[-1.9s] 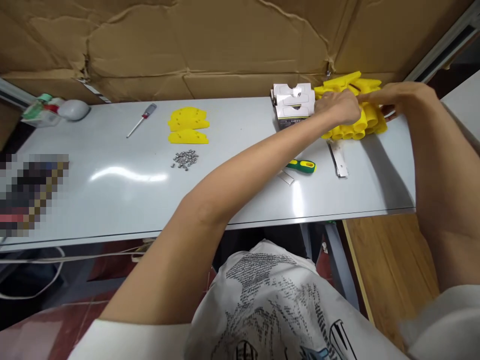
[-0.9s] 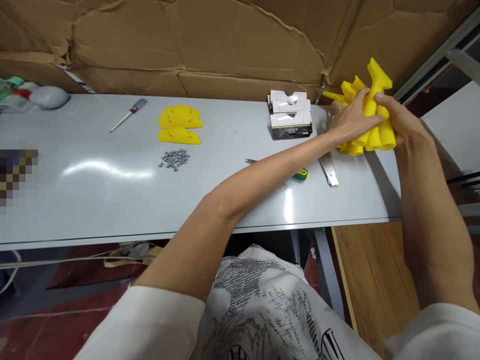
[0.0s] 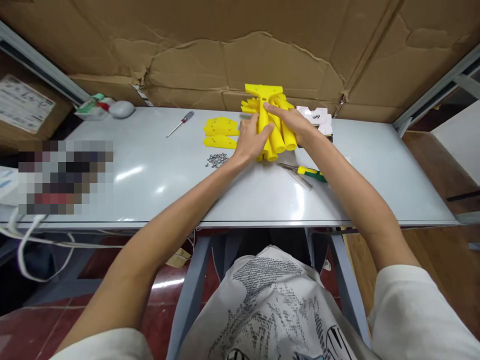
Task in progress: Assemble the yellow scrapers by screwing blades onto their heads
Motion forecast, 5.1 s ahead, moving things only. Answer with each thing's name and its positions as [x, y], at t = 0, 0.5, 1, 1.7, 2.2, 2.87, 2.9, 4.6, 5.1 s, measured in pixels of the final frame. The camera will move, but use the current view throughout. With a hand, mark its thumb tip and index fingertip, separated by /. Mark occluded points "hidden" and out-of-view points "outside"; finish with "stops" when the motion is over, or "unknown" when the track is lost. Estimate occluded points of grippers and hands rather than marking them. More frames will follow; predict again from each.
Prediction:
bunch of yellow scraper handles: [270, 124] [271, 130] [274, 129] [274, 128] [280, 128] [279, 129] [280, 129] [287, 125] [287, 125]
stack of black and white packaging cards: [318, 122] [318, 122] [318, 122] [318, 122] [317, 131] [321, 127] [321, 127] [326, 133] [325, 132]
left hand: [279, 122]/[268, 116] [272, 107]/[268, 128] [288, 161]/[268, 117] [283, 121]/[259, 107] [284, 132]/[260, 111] [282, 132]/[263, 111] [281, 133]/[263, 111] [288, 124]/[289, 111] [327, 131]/[327, 119]

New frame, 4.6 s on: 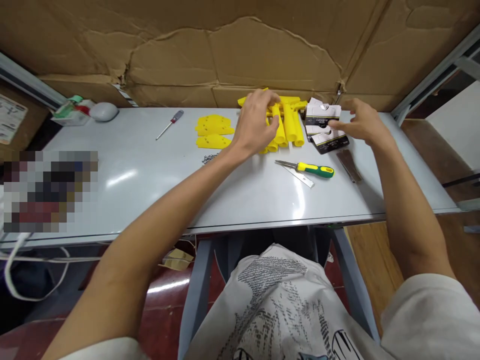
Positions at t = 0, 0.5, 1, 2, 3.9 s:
stack of black and white packaging cards: [325, 125] [323, 124] [332, 127] [332, 117] [327, 110]
left hand: [286, 117]/[285, 104] [326, 122]/[325, 110] [320, 137]/[340, 116] [324, 126]/[334, 106] [323, 106]/[324, 99]
right hand: [327, 125]/[339, 107] [318, 138]/[332, 98] [329, 142]/[336, 107] [329, 128]/[328, 99] [328, 113]/[328, 100]

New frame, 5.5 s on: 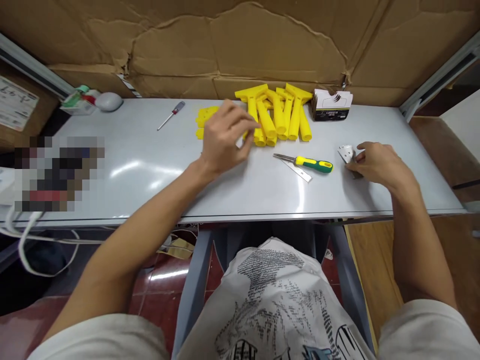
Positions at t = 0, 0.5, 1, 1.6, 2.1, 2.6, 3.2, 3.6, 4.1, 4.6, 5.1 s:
stack of black and white packaging cards: [331, 105] [331, 105] [331, 105] [331, 105] [331, 105] [331, 105] [331, 105] [331, 105] [331, 105] [330, 102] [318, 102]
stack of metal blades: [348, 155] [353, 168] [321, 173] [278, 179] [281, 181] [276, 177] [335, 140] [326, 144] stops
metal scraper blade: [299, 171] [293, 176] [286, 180] hidden hidden hidden hidden hidden hidden hidden hidden
pile of yellow cover plates: [205, 120] [205, 120] [205, 120] [205, 120] [205, 120] [205, 120] [214, 122] [216, 119] [207, 118] stops
left hand: [253, 131]/[261, 132] [295, 183]/[299, 184] [270, 177]/[275, 179] [271, 180]/[277, 175] [262, 179]/[273, 177] [257, 181]/[273, 178] [220, 135]/[209, 127] [222, 129]/[220, 122] [215, 118]/[206, 101] [273, 149]/[274, 105] [267, 145]/[273, 112]
right hand: [347, 164]/[352, 156] [360, 175]/[355, 170] unknown

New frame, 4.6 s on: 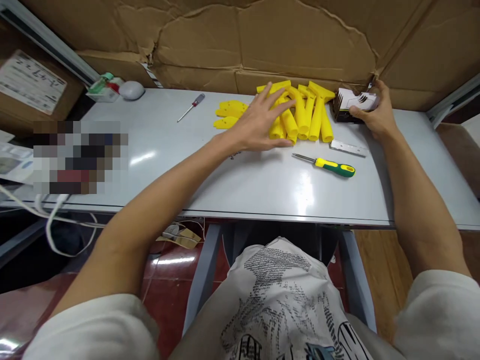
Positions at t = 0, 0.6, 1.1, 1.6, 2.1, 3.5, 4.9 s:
bunch of yellow scraper handles: [298, 111] [292, 110] [290, 111] [286, 113] stops
stack of black and white packaging cards: [355, 105] [341, 103] stops
stack of metal blades: [348, 149] [348, 149] [348, 149] [348, 149] [342, 148] [335, 131] [335, 133]
pile of small screws: [231, 151] [231, 151] [231, 151] [231, 151] [231, 151] [233, 147] [233, 141]
left hand: [291, 149]/[295, 104] [284, 145]/[293, 112] [278, 153]/[285, 108] [276, 138]/[278, 92] [245, 128]/[241, 109] [246, 151]/[245, 128] [241, 143]/[240, 115]
right hand: [344, 108]/[370, 78] [329, 114]/[351, 90] [323, 115]/[345, 96] [342, 112]/[369, 88] [347, 154]/[340, 145] [344, 136]/[339, 126] [345, 131]/[340, 120]

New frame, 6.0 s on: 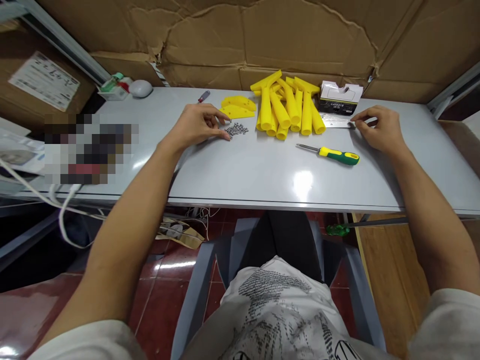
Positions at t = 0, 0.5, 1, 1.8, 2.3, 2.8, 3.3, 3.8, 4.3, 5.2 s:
yellow scraper handle: hidden [266, 102] [266, 102] [261, 80] [272, 152] [268, 162] stops
metal scraper blade: hidden hidden hidden hidden hidden hidden hidden [334, 123] [290, 131] [294, 122]
left hand: [235, 130]/[230, 123] [230, 73]/[227, 96] [256, 96]/[258, 104] [263, 97]/[259, 80] [257, 157]/[271, 150] [246, 127]/[250, 121] [239, 110]/[230, 106] [260, 102]/[257, 110] [299, 129]/[283, 133] [269, 120]/[277, 123]

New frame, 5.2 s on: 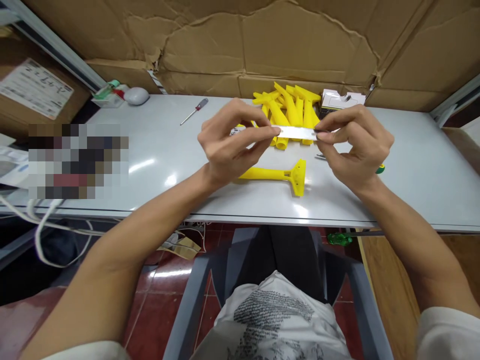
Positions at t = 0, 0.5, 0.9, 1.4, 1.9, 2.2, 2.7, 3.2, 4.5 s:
yellow scraper handle: [269, 174] [269, 174] [269, 174] [271, 175] [270, 170] [270, 171] [255, 179] stops
metal scraper blade: [295, 133] [295, 144] [294, 138] [316, 162] [303, 168] [303, 170] [297, 177] [297, 174] hidden
yellow cover plate: hidden hidden hidden hidden hidden hidden hidden [239, 121] [299, 166]
left hand: [269, 132]/[278, 134] [265, 139]/[260, 152] [271, 134]/[257, 148] [287, 178]/[287, 161] [276, 171]/[282, 164] [275, 171]/[276, 167] [260, 132]/[251, 127] [232, 122]/[226, 117] [281, 186]/[283, 158]
right hand: [317, 130]/[320, 146] [310, 150]/[335, 165] [315, 135]/[327, 151] [298, 153]/[317, 152] [291, 161]/[304, 154] [297, 166]/[301, 149] [296, 167]/[302, 167] [295, 165]/[301, 166] [289, 161]/[303, 145]

